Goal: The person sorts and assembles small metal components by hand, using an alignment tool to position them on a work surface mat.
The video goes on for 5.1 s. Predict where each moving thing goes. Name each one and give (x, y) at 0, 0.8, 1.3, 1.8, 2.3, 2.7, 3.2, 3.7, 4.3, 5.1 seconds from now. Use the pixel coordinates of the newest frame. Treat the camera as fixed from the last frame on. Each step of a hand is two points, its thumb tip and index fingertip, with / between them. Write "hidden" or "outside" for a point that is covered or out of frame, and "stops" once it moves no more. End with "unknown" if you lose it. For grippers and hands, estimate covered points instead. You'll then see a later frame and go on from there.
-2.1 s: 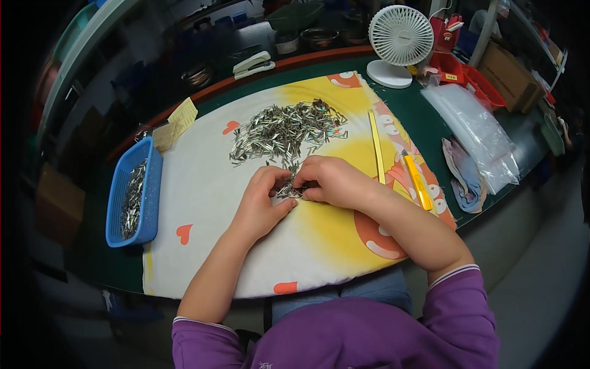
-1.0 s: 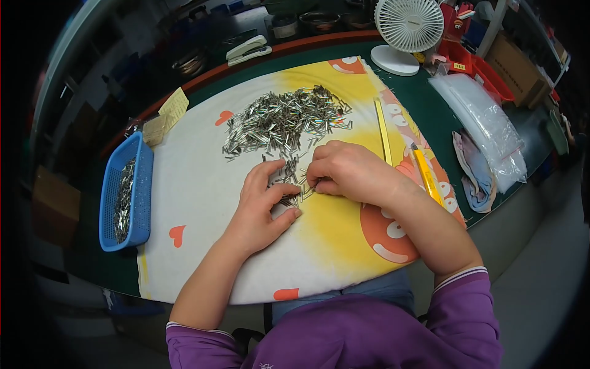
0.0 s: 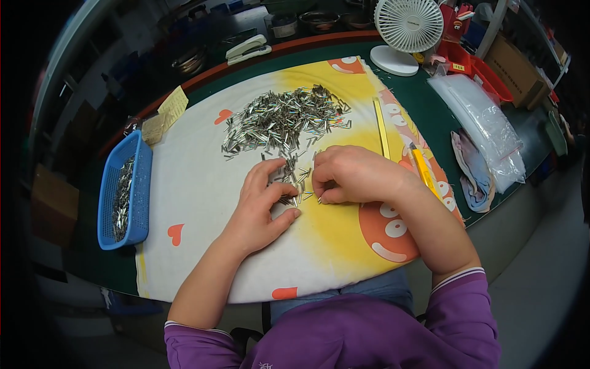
left hand: (294, 214)/(293, 195) (292, 212)/(289, 201) (286, 207)/(282, 201) (283, 211)/(281, 206) (282, 205)/(279, 199) (282, 212)/(281, 201) (282, 215)/(279, 203) (286, 219)/(282, 208) (283, 220)/(286, 214) (274, 208)/(270, 203)
right hand: (327, 198)/(326, 192) (312, 206)/(309, 197) (310, 205)/(302, 193) (308, 205)/(301, 194) (310, 205)/(303, 195) (321, 203)/(316, 195) (322, 207)/(318, 201) (296, 197)/(292, 191) (291, 183)/(279, 183) (336, 196)/(332, 189)

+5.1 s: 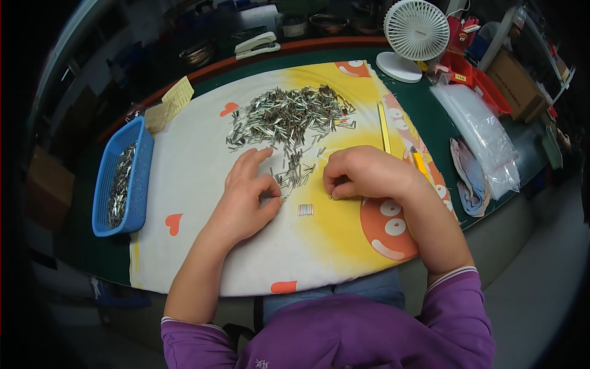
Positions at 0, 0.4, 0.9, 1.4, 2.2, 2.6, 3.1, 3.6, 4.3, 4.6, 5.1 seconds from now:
row of small metal pins: (305, 209) (307, 211) (304, 211) (306, 210) (305, 210) (306, 211) (308, 216) (311, 221) stops
left hand: (276, 202)/(272, 197) (286, 210)/(279, 205) (290, 222)/(278, 212) (288, 220)/(274, 210) (293, 222)/(278, 211) (290, 222)/(278, 213) (298, 227)/(282, 215) (301, 234)/(285, 221) (282, 198)/(275, 188) stops
right hand: (338, 193)/(333, 186) (314, 206)/(313, 195) (293, 185)/(278, 184) (299, 170)/(275, 180) (297, 184)/(285, 193) (302, 169)/(274, 180) (301, 162)/(275, 184) (300, 164)/(276, 192) (310, 184)/(306, 175) (312, 188)/(308, 180) (316, 187)/(314, 179)

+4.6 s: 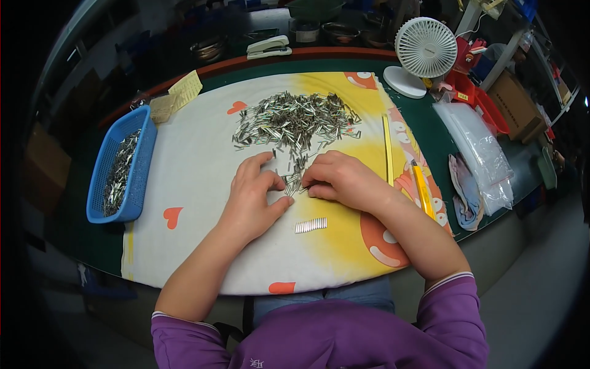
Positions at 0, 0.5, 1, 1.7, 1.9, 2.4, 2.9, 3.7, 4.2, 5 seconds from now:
left hand: (286, 201)/(278, 189) (286, 199)/(277, 191) (285, 199)/(279, 192) (286, 202)/(280, 189) (285, 202)/(281, 188) (281, 201)/(280, 187) (284, 204)/(279, 199) (272, 214)/(273, 203) (269, 232)/(272, 221) (269, 231)/(271, 221)
right hand: (313, 193)/(310, 184) (318, 192)/(316, 184) (312, 195)/(309, 186) (307, 199)/(304, 191) (306, 201)/(302, 193) (303, 201)/(300, 192) (307, 206)/(305, 197) (297, 182)/(278, 179) (290, 180)/(263, 189) (308, 160)/(291, 166)

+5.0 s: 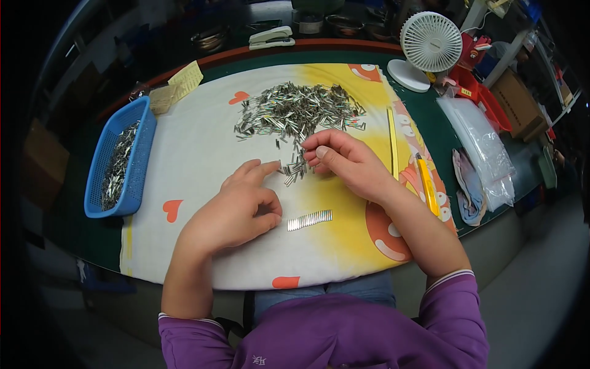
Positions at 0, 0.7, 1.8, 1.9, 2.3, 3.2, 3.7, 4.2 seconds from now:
left hand: (273, 223)/(275, 214) (279, 191)/(279, 181) (320, 252)/(322, 242) (326, 264)/(326, 255) (330, 302)/(331, 295) (320, 291)/(321, 283) (330, 253)/(327, 248) (324, 247)/(323, 245)
right hand: (314, 151)/(296, 157) (307, 181)/(303, 174) (335, 255)/(333, 247) (335, 272)/(334, 263) (338, 310)/(338, 302) (331, 302)/(332, 297) (396, 199)/(403, 186) (429, 188)/(437, 173)

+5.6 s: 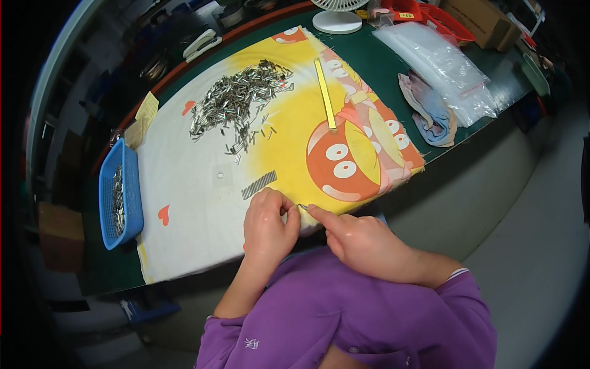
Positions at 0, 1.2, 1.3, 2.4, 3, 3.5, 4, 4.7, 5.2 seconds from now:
yellow utility knife: (318, 215) (378, 113) (374, 113) (387, 130) stops
left hand: (293, 208)/(286, 211) (240, 198)/(233, 194) (231, 182)/(223, 176) (245, 166)/(239, 160) (247, 170)/(241, 161) (245, 168)/(241, 164) (244, 164)/(240, 161) (259, 178)/(256, 175) (245, 173)/(241, 172)
right hand: (330, 237)/(316, 208) (393, 139)/(383, 116) (389, 137)/(378, 116) (264, 150)/(263, 146) (258, 160)/(252, 151) (255, 164)/(249, 158) (273, 161)/(271, 156) (294, 171)/(287, 168) (291, 164)/(278, 158)

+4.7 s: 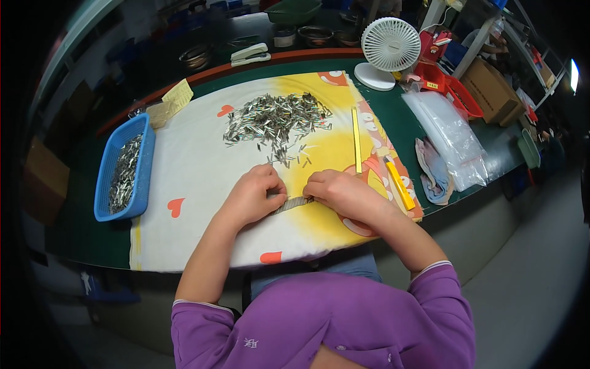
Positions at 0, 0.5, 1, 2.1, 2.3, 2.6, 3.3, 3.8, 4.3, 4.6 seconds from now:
left hand: (282, 198)/(279, 195) (268, 190)/(264, 189) (253, 206)/(249, 208) (260, 214)/(259, 202) (263, 216)/(262, 203) (264, 216)/(262, 205) (263, 216)/(261, 205) (266, 217)/(261, 205) (268, 218)/(258, 214) (269, 218)/(259, 213)
right hand: (316, 200)/(310, 196) (316, 193)/(306, 185) (309, 196)/(313, 190) (299, 186)/(303, 182) (310, 181)/(314, 179) (319, 190)/(325, 189) (322, 190)/(308, 178) (319, 194)/(299, 180) (308, 164)/(287, 169) (315, 162)/(298, 161)

